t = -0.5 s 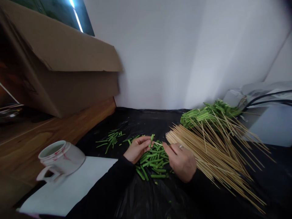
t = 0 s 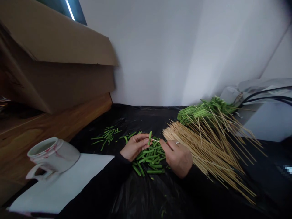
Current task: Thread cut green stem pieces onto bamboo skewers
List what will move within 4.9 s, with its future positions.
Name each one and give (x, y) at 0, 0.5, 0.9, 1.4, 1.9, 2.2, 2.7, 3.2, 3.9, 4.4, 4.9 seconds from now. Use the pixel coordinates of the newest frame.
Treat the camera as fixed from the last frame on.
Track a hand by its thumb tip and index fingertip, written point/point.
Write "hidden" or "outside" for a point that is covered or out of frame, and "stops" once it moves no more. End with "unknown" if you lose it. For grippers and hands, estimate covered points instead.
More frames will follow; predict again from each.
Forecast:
bamboo skewer: (160, 141) (160, 142) (159, 142) (159, 142) (159, 144) (158, 145) stops
cut green stem piece: (150, 138) (150, 137) (150, 137) (150, 137) (151, 140) (151, 140) (151, 140) (152, 140) (156, 145) (153, 142) (156, 144)
left hand: (150, 140)/(150, 136) (150, 141)/(150, 136) (150, 141)/(150, 137) (150, 141)/(150, 137) (152, 143)/(150, 140) (152, 144)/(151, 141) (152, 142)/(151, 143) (153, 142)/(152, 143) (155, 147)/(154, 146) (153, 143)/(152, 142) (155, 147)/(154, 147)
right hand: (166, 147)/(160, 140) (166, 147)/(160, 141) (166, 147)/(161, 141) (166, 147)/(160, 141) (165, 149)/(160, 143) (164, 150)/(159, 144) (164, 150)/(159, 144) (164, 150)/(159, 144) (163, 151)/(158, 146) (163, 150)/(159, 144) (162, 150)/(157, 148)

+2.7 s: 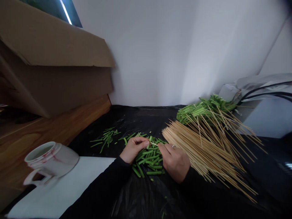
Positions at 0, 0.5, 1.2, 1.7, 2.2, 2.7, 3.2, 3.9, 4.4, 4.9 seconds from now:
bamboo skewer: (157, 145) (158, 146) (158, 148) (157, 146) (157, 147) (161, 141) (161, 142) (159, 144) stops
cut green stem piece: (150, 141) (151, 141) (155, 145) (152, 142) (155, 145) (159, 141) (158, 142) (157, 144) stops
left hand: (151, 143)/(150, 144) (152, 143)/(151, 144) (154, 148)/(153, 147) (152, 144)/(151, 143) (154, 148)/(153, 147) (152, 149)/(153, 147) (149, 141)/(148, 140) stops
right hand: (163, 150)/(158, 144) (164, 151)/(158, 145) (162, 152)/(157, 147) (162, 151)/(158, 144) (161, 151)/(156, 148) (167, 145)/(163, 142) (166, 146)/(161, 142) (165, 148)/(160, 144) stops

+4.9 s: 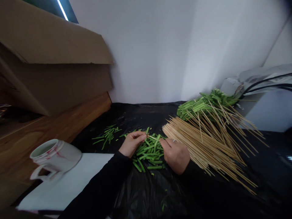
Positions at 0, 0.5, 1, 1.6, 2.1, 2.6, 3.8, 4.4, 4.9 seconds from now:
cut green stem piece: (147, 133) (148, 133) (148, 133) (149, 133) (149, 135) (148, 133) (150, 134) (150, 134) (155, 139)
left hand: (148, 136)/(147, 135) (148, 137)/(148, 135) (148, 137)/(147, 137) (150, 139)/(148, 138) (150, 139)/(150, 139) (149, 136)/(149, 136) (150, 138)/(150, 139) (152, 140)/(151, 141) (155, 145)/(154, 142)
right hand: (165, 145)/(160, 141) (166, 146)/(159, 142) (165, 146)/(159, 143) (165, 147)/(159, 144) (164, 147)/(159, 146) (163, 145)/(158, 145) (163, 146)/(160, 149) (162, 147)/(159, 150) (161, 146)/(157, 147)

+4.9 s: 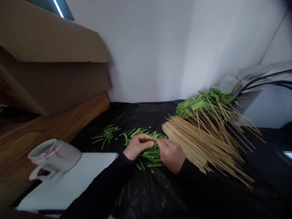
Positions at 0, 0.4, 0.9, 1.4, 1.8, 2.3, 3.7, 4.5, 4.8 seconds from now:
bamboo skewer: (156, 141) (159, 137) (160, 135) (159, 137) (158, 138) (158, 138) stops
left hand: (155, 143)/(153, 140) (152, 138)/(153, 137) (151, 147)/(150, 146) (147, 133)/(145, 134) (145, 133)/(145, 132) (146, 134)/(146, 131) (147, 134)/(147, 134) (148, 136)/(147, 136) (148, 137)/(147, 137)
right hand: (160, 144)/(157, 145) (163, 141)/(159, 140) (165, 140)/(162, 140) (164, 141)/(160, 141) (163, 143)/(159, 142) (163, 143)/(159, 141) (163, 143)/(159, 142) (163, 145)/(158, 143) (163, 145)/(158, 143)

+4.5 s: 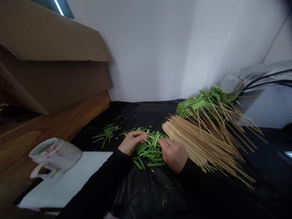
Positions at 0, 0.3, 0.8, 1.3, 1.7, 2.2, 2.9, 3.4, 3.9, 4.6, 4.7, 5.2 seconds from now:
bamboo skewer: (158, 140) (158, 140) (158, 140) (158, 141) (158, 141) (157, 141) (162, 135) (161, 136) (160, 136) (159, 138) stops
cut green stem piece: (157, 140) (157, 141) (157, 140) (156, 141) (156, 142) (155, 141) (159, 133) (158, 134) (157, 135) (156, 136) stops
cut green stem piece: (155, 138) (155, 139) (155, 139) (155, 139) (154, 141) (153, 140) (157, 131) (156, 133) (155, 134) (154, 135) stops
cut green stem piece: (148, 134) (148, 135) (148, 135) (148, 135) (149, 135) (152, 138) (155, 131) (154, 132) (154, 133) (152, 135) stops
left hand: (149, 136)/(147, 136) (149, 136)/(148, 136) (149, 137)/(148, 137) (149, 138)/(148, 137) (149, 138)/(149, 138) (152, 140)/(151, 139) (148, 135)/(147, 136) (146, 140)/(151, 136) (150, 144)/(150, 142) (144, 131)/(145, 129) stops
right hand: (163, 144)/(159, 142) (163, 145)/(159, 142) (163, 145)/(158, 142) (163, 145)/(158, 145) (163, 145)/(158, 144) (161, 145)/(157, 145) (166, 138)/(164, 140) (165, 138)/(163, 140) (165, 139)/(162, 140) (163, 141)/(160, 142) stops

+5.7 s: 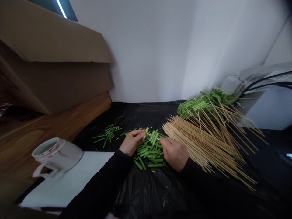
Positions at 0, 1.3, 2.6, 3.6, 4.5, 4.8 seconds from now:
cut green stem piece: (146, 132) (151, 137) stops
left hand: (147, 133)/(147, 131) (151, 138)/(150, 137) (142, 132)/(143, 128) (147, 133)/(146, 131) (147, 133)/(147, 132) (148, 135)/(147, 132)

